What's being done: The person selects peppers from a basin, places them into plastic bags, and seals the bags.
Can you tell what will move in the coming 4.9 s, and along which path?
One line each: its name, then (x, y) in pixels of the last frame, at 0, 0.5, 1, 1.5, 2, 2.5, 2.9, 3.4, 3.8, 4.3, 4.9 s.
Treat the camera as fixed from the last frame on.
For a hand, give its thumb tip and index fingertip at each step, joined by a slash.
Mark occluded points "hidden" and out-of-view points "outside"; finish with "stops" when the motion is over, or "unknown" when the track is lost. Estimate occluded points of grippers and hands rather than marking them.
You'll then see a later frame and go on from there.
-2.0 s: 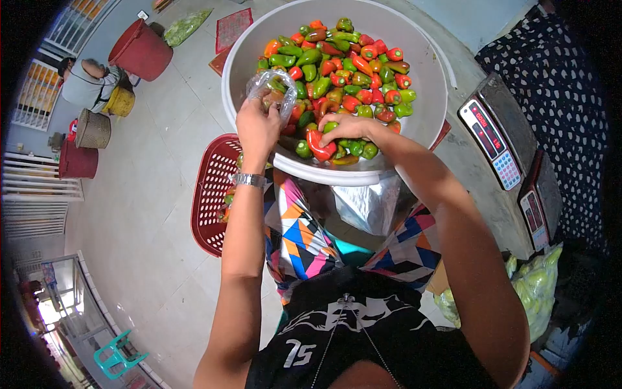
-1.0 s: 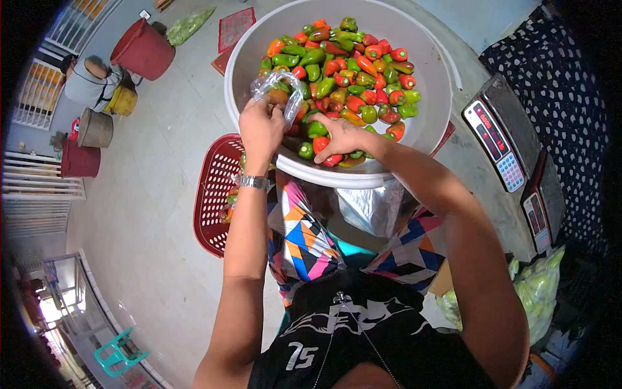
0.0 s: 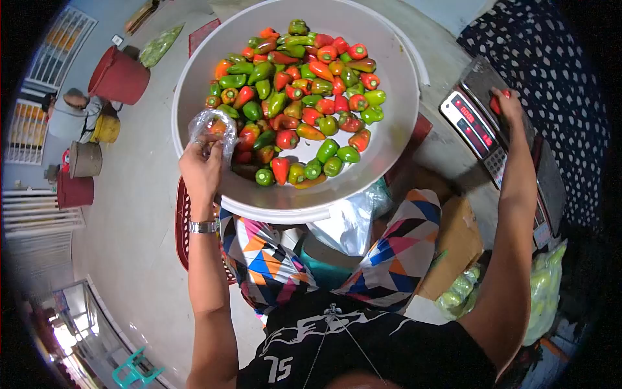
clear plastic bag: (213, 131) (212, 131) (211, 129) (212, 130) (213, 130) (207, 130) (198, 130) stops
slim red pepper: hidden hidden hidden hidden hidden hidden hidden (358, 77) (524, 136) (415, 81) (303, 132)
left hand: (217, 144)/(215, 140) (216, 144)/(213, 139) (215, 144)/(213, 140) (216, 143)/(213, 140) (215, 142)/(213, 140) (209, 140)/(208, 139) stops
right hand: (493, 88)/(508, 88) (496, 92)/(508, 91) (501, 95)/(510, 91) (492, 48)/(500, 44) (338, 113)/(336, 97) (326, 103)/(337, 99) (319, 111)/(322, 96) (351, 89)/(356, 64) (521, 133)/(528, 142) (414, 97)/(408, 76) (310, 142)/(309, 127)

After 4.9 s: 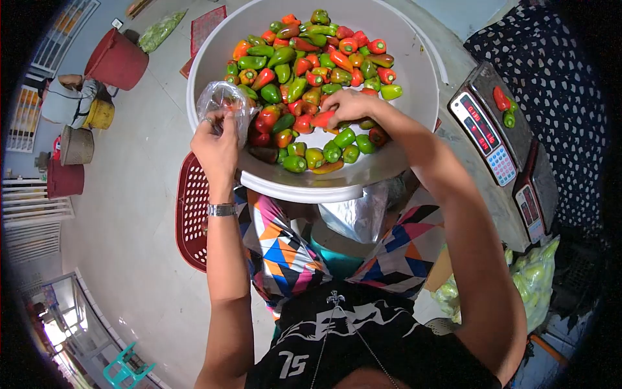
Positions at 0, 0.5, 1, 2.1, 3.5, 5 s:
plump red pepper: hidden (315, 134) (391, 69) (513, 136) stops
green and orange pepper: hidden hidden (402, 79) hidden (530, 191) (353, 156)
right hand: (331, 129)/(328, 114) (318, 150)/(325, 130) (382, 86)/(388, 63) (514, 148)/(515, 127) (534, 190)/(532, 192) (379, 151)/(377, 146)

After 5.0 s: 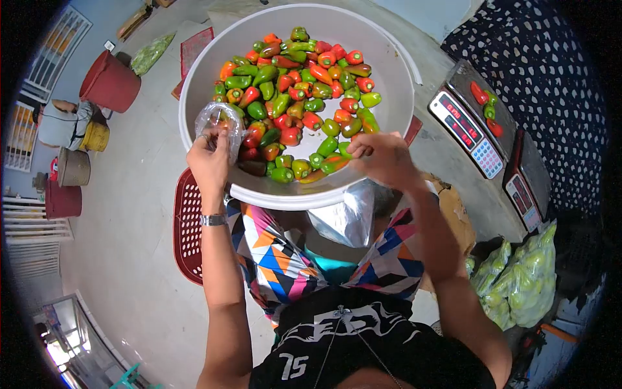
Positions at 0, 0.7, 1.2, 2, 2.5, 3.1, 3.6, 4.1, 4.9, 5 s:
clear plastic bag: (220, 123) (220, 123) (220, 122) (224, 125) (225, 125) (225, 124) (223, 122) (225, 124) (330, 95) (328, 107)
olive green pepper: (489, 112) (489, 112) (489, 112) (489, 112) (489, 112) (489, 112) (489, 112) (489, 104) (351, 123) (346, 120)
plump red pepper: (494, 127) (494, 127) (494, 127) (496, 129) (497, 129) (359, 140) (312, 148) (261, 135) stops
small red pepper: (354, 57) (354, 57) (354, 57) (479, 101) (485, 106) (485, 106) (485, 106) (480, 100) (380, 112) (366, 108)
left hand: (223, 131)/(222, 134) (222, 131)/(221, 134) (224, 131)/(220, 133) (226, 131)/(224, 135) (228, 131)/(226, 133) (227, 131)/(225, 135) (227, 130)/(224, 133) (228, 129)/(225, 132) (332, 135)/(328, 100) (339, 135)/(330, 103)
right hand: (358, 155)/(356, 151) (354, 61)/(351, 64) (346, 75)/(354, 63) (475, 106)/(483, 91) (494, 134)/(503, 128) (351, 144)/(353, 115) (319, 152)/(321, 129) (471, 97)/(491, 95) (380, 90)/(356, 85) (365, 93)/(345, 88)

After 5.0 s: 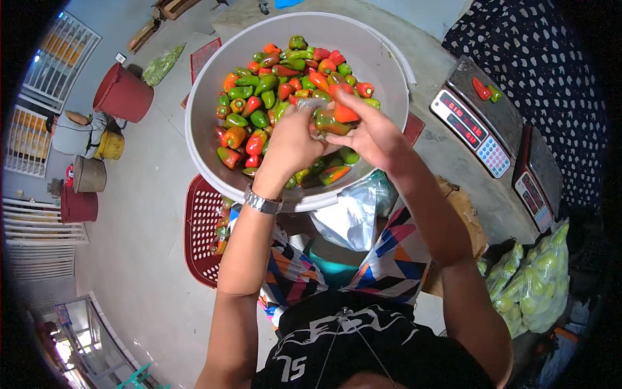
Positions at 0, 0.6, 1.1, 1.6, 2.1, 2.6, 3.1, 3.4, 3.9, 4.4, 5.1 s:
clear plastic bag: (316, 112) (327, 103) (352, 106) (323, 105) (329, 130) (337, 143) (321, 141) (306, 161) (299, 139) (290, 183) (301, 213)
long red pepper: (481, 88) (481, 88) (478, 86) (476, 84) (333, 103) (335, 125) (336, 149) (308, 186) (315, 165) (324, 202) (309, 213)
olive green pepper: (331, 124) (330, 103) hidden hidden hidden hidden hidden hidden hidden hidden hidden
left hand: (328, 139)/(318, 108) (317, 112)/(325, 86) (323, 100)/(331, 77) (298, 104)/(305, 79) (319, 114)/(314, 78) (309, 136)/(315, 105) (292, 139)/(266, 135) (332, 128)/(300, 102) (290, 91)/(259, 57) (318, 195)/(310, 179) (303, 173)/(298, 198)
right hand: (348, 96)/(331, 92) (333, 113)/(339, 110) (469, 53)/(477, 51) (469, 84)/(478, 82) (330, 80)/(307, 83) (329, 126)/(341, 111) (368, 132)/(366, 121) (330, 113)/(324, 96) (303, 123)/(305, 103) (270, 178)/(261, 153) (294, 145)/(309, 95)

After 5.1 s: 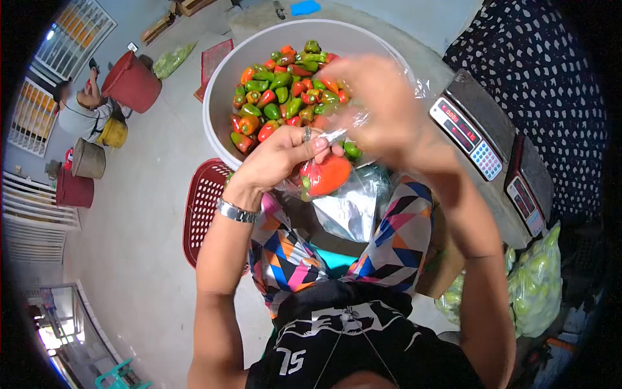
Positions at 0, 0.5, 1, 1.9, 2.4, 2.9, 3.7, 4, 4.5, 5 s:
clear plastic bag: (326, 167) (304, 173) (341, 122) (328, 158) (350, 193) (364, 216) (323, 202) (310, 207) (313, 148) (333, 173)
long red pepper: (328, 175) (307, 182) (318, 181) (335, 181) (350, 208) (383, 213) hidden hidden hidden hidden
left hand: (327, 140)/(319, 163) (292, 147)/(291, 166) (334, 140)/(338, 143) (342, 199)/(330, 157) (348, 183)/(349, 178) (381, 211)/(382, 205) (310, 169)/(317, 188) (308, 182)/(307, 193) (288, 130)/(292, 122) (345, 152)/(350, 147)
right hand: (333, 100)/(345, 68) (347, 96)/(356, 79) (309, 183)/(310, 138) (324, 147)/(314, 134) (359, 101)/(340, 134) (391, 59)/(389, 104) (481, 82)/(472, 105) (339, 188)/(344, 176) (361, 137)/(353, 164) (372, 138)/(371, 154)

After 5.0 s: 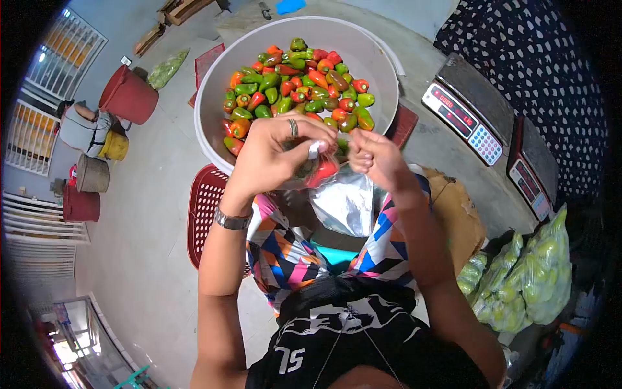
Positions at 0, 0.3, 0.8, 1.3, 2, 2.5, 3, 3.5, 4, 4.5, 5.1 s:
clear plastic bag: (316, 169) (350, 230) (373, 131) (328, 190) (315, 161) (432, 150) (383, 98) (398, 153) (406, 165) (331, 192) (330, 155)
long red pepper: hidden (323, 228) (352, 159) (300, 195) hidden hidden (386, 115) (386, 156) (384, 202) (307, 192) (330, 166)
left hand: (323, 147)/(328, 142) (340, 201)/(349, 200) (320, 130)/(329, 125) (311, 174)/(309, 186) (302, 151)/(297, 150) (390, 129)/(400, 126) (356, 81)/(360, 78) (356, 115)/(360, 114) (355, 157)/(353, 156) (326, 164)/(329, 152) (314, 141)/(316, 135)
right hand: (356, 131)/(357, 147) (328, 152)/(309, 154) (335, 221)/(338, 246) (429, 100)/(423, 131) (403, 99)/(396, 123) (364, 171)/(355, 187) (341, 144)/(333, 164) (350, 146)/(342, 150) (359, 173)/(343, 164) (355, 171)/(344, 156) (326, 163)/(332, 145)

